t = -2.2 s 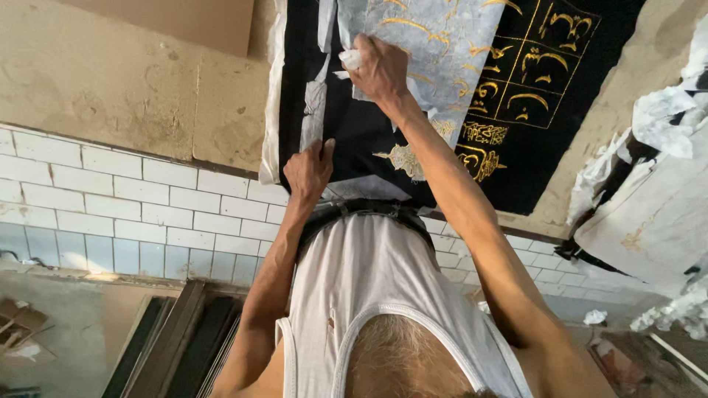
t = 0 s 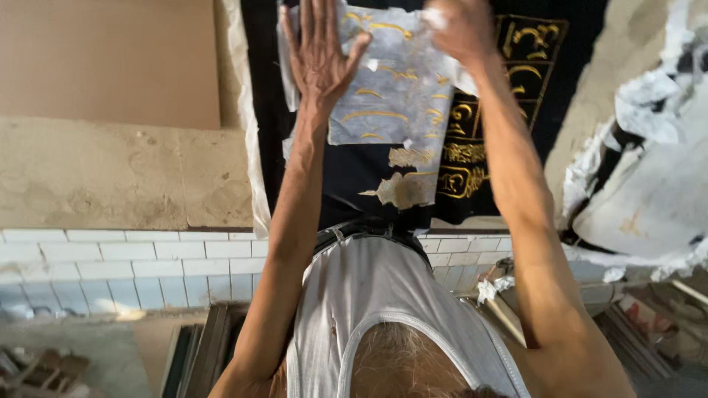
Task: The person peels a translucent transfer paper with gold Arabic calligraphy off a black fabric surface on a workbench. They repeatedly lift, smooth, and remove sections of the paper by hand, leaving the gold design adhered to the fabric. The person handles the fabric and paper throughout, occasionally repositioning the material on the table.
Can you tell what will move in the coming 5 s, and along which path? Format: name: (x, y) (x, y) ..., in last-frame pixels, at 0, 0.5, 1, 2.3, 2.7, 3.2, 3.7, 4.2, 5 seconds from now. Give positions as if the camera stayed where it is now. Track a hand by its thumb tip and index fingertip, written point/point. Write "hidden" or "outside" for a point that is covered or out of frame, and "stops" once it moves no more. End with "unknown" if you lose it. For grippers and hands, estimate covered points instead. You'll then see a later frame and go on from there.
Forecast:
black fabric panel with gold calligraphy: (393, 122) (393, 122) (393, 122) (448, 184) (486, 187) (500, 212) (461, 241) stops
black fabric panel with gold calligraphy: hidden hidden hidden (351, 163) (351, 163) (363, 144) (338, 182) stops
crumpled white paper scrap: (440, 24) (496, 299) hidden hidden hidden hidden hidden hidden hidden
large translucent paper sheet: hidden hidden hidden (353, 218) (353, 218) (353, 218) (353, 218) (327, 194) (319, 202)
left hand: (367, 36)/outside (345, 61)/(326, 30) (367, 154)/(369, 147) (325, 211)/(299, 165) (311, 193)/(271, 149) (289, 99)/(281, 102) (257, 138)/(266, 117) (273, 179)/(272, 166) (271, 191)/(262, 195)
right hand: (449, 23)/(452, 15) (503, 271)/(525, 278) (376, 152)/(374, 130) (496, 162)/(497, 150) (545, 194)/(558, 190) (431, 108)/(431, 109) (333, 145)/(329, 136) (290, 193)/(298, 182) (325, 151)/(323, 159)

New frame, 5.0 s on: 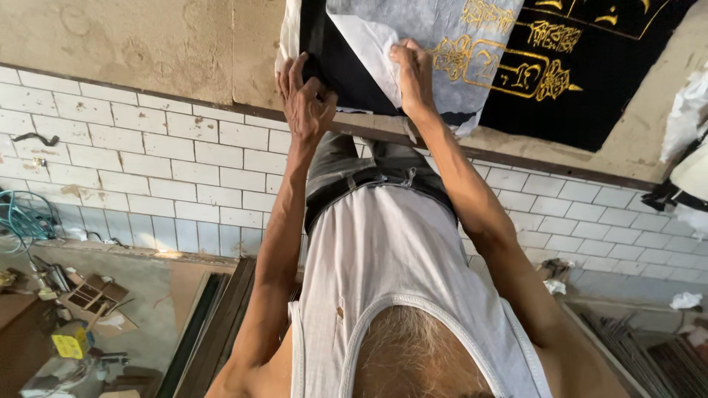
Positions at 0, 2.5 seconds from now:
large translucent paper sheet: (393, 50) (469, 68)
left hand: (327, 90)/(318, 92) (443, 107)/(458, 38)
right hand: (393, 41)/(388, 55) (465, 83)/(500, 49)

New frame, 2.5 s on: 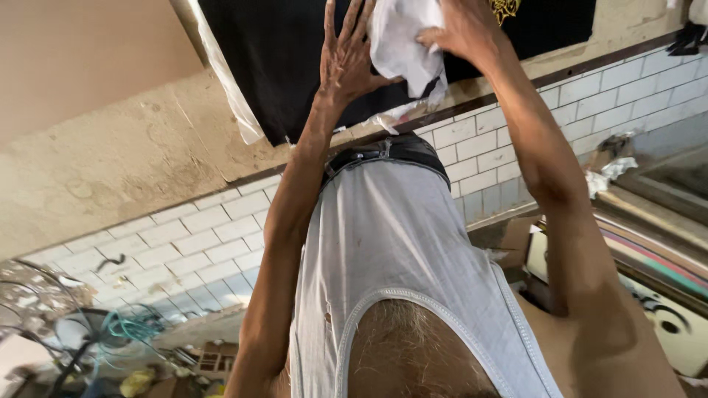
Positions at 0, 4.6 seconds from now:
left hand: (407, 77)/(387, 6) outside

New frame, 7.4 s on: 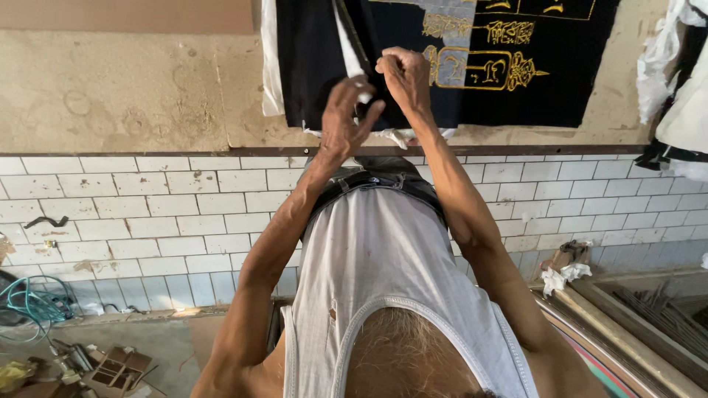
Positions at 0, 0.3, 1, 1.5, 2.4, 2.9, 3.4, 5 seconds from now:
black fabric panel with gold calligraphy: (404, 50) (420, 50) (540, 68) stops
large translucent paper sheet: hidden (341, 57) (341, 57) (356, 73) (381, 35) (465, 58) (546, 140) hidden
left hand: (380, 99)/(367, 84) (329, 53)/(308, 36) (313, 122)/(315, 86) (339, 97)/(304, 56) (352, 31)/outside (331, 11)/outside (360, 51)/(365, 11) (383, 22)/outside
right hand: (384, 52)/(378, 54) (427, 28)/(417, 47) (589, 75)/(621, 61) (349, 98)/(350, 80) (386, 14)/(403, 0) (490, 42)/(492, 48) (571, 158)/(570, 167) (441, 170)/(444, 169)

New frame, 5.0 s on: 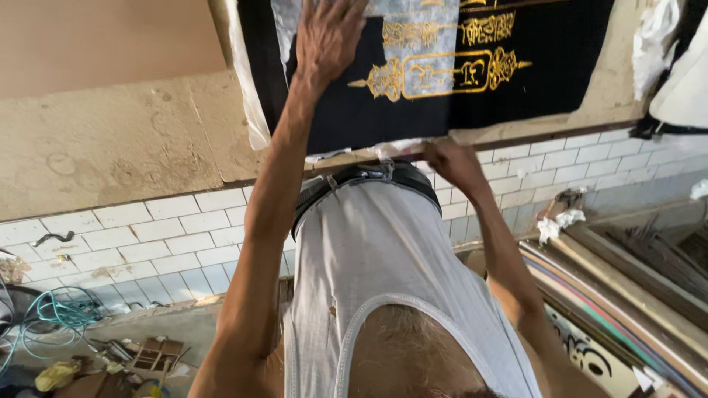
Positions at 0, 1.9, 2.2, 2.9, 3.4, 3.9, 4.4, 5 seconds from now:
tapered white paper strip: (284, 28) (284, 28) outside (489, 92) (640, 192) hidden hidden hidden
left hand: (360, 23)/outside (327, 89)/(318, 61) unknown

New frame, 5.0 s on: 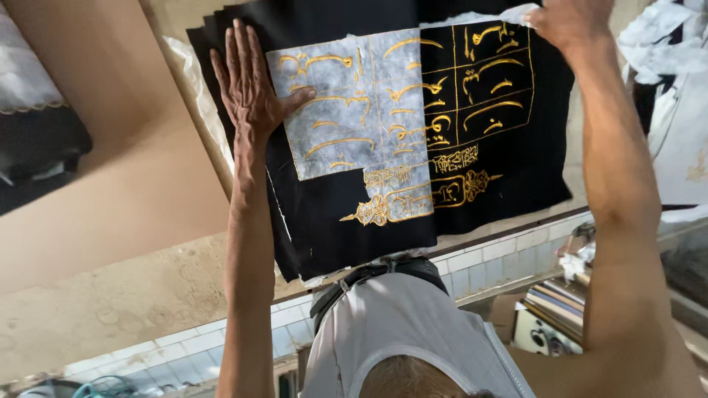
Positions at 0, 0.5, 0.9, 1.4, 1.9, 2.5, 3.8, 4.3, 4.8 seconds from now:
black fabric panel with gold calligraphy: (343, 133) (343, 133) (343, 133) (343, 133) (343, 133) (366, 215) (500, 255) stops
narrow white paper strip: (492, 18) (515, 127) (530, 199) (545, 274) hidden hidden hidden hidden hidden
large translucent paper sheet: hidden hidden hidden hidden hidden hidden (366, 206) (362, 204) (341, 188)
left hand: (318, 94)/(247, 26) (405, 92)/(423, 82) (392, 108)/(409, 92) (324, 243)/(301, 220) (316, 250)/(304, 242) (328, 244)/(321, 236) (325, 228)/(316, 203) (346, 223)/(307, 199) (331, 225)/(314, 193)
right hand: (532, 9)/(551, 13) (414, 11)/(428, 31) unknown

